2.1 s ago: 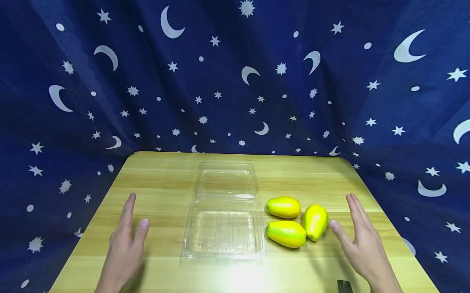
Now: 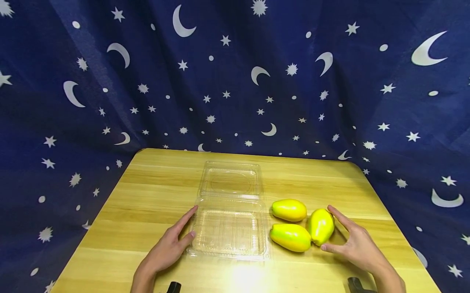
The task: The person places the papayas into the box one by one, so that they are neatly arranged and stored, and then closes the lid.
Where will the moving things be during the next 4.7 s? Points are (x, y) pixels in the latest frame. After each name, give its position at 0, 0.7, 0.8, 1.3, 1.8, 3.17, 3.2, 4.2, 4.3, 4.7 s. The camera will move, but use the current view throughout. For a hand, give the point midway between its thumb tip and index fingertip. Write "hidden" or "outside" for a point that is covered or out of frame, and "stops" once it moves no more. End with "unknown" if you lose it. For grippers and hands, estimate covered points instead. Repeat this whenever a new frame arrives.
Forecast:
yellow-green papaya: (321, 226) (320, 225) (320, 225) (320, 224) (331, 224) (282, 207) (280, 207) (249, 220) (249, 220) (245, 222)
right hand: (331, 228) (328, 227) (328, 227) (327, 227) (336, 225) (289, 211) (287, 211) (254, 222) (254, 222) (248, 224)

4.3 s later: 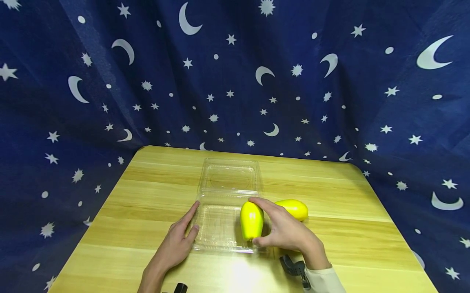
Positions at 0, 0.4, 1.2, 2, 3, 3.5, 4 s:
right hand: (256, 222) (250, 224) (250, 224) (269, 216) (298, 223) (314, 235) (310, 238)

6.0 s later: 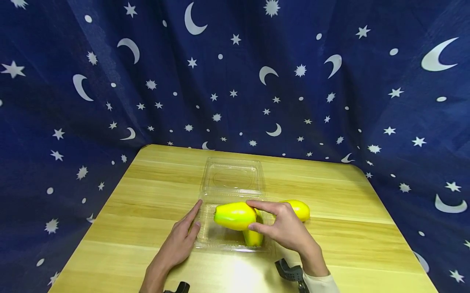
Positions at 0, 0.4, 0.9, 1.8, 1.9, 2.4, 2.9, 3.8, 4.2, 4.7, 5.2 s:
yellow-green papaya: (235, 216) (221, 226) (221, 231) stops
yellow-green papaya: (297, 210) (297, 210) (297, 210) (297, 210) (297, 210) (297, 210) (297, 210) (297, 210) (293, 209) (299, 209) (282, 198)
right hand: (252, 218) (235, 227) (233, 234) (238, 228) (241, 226) (277, 215) (321, 215) (314, 211) (310, 211) (317, 212) (300, 200)

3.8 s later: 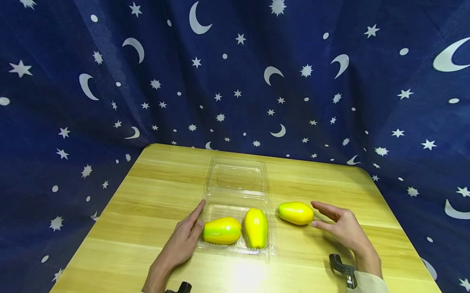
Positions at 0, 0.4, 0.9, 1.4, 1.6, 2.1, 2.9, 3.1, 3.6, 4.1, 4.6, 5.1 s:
yellow-green papaya: (296, 213) (297, 212) (302, 212) (285, 200) (268, 198) (241, 202) (227, 208) stops
right hand: (318, 214) (314, 213) (321, 215) (304, 202) (288, 200) (258, 203) (239, 208) (238, 209) (245, 205) (281, 194) (288, 186) (282, 178)

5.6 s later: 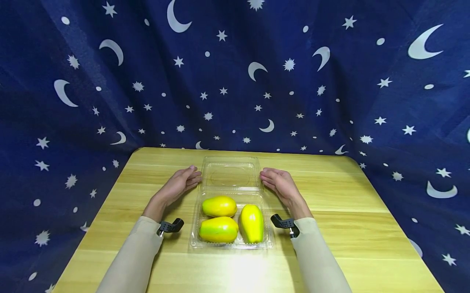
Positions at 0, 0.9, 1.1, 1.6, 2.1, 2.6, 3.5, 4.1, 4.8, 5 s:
clear plastic clamshell box: (231, 210) (233, 203) (234, 203) (234, 205) (234, 208) (234, 214) (232, 219) stops
left hand: (199, 168) (199, 160) (199, 161) (199, 167) (197, 173) (197, 183) (197, 208) (197, 221) (197, 230) (197, 229)
right hand: (270, 172) (279, 163) (279, 165) (281, 172) (283, 179) (286, 194) (277, 221) (275, 230) (273, 240) (273, 241)

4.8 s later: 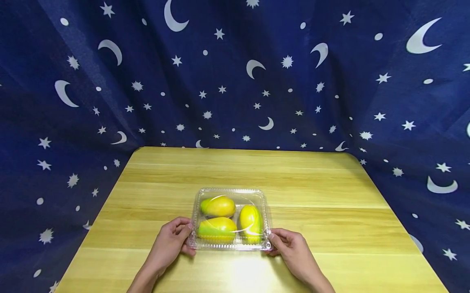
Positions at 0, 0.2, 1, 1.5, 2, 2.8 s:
yellow-green papaya: (250, 224) (250, 223) (254, 216) (254, 214) (254, 212) (252, 209)
yellow-green papaya: (217, 230) (217, 229) (221, 221) (222, 219) (221, 218) (221, 215)
yellow-green papaya: (218, 207) (218, 206) (222, 200) (222, 198) (223, 196) (222, 194)
clear plastic clamshell box: (231, 220) (231, 218) (234, 212) (235, 210) (234, 209) (234, 206)
left hand: (198, 228) (197, 227) (203, 228) (203, 227) (202, 224) (203, 220)
right hand: (273, 237) (272, 238) (275, 236) (275, 235) (273, 234) (274, 228)

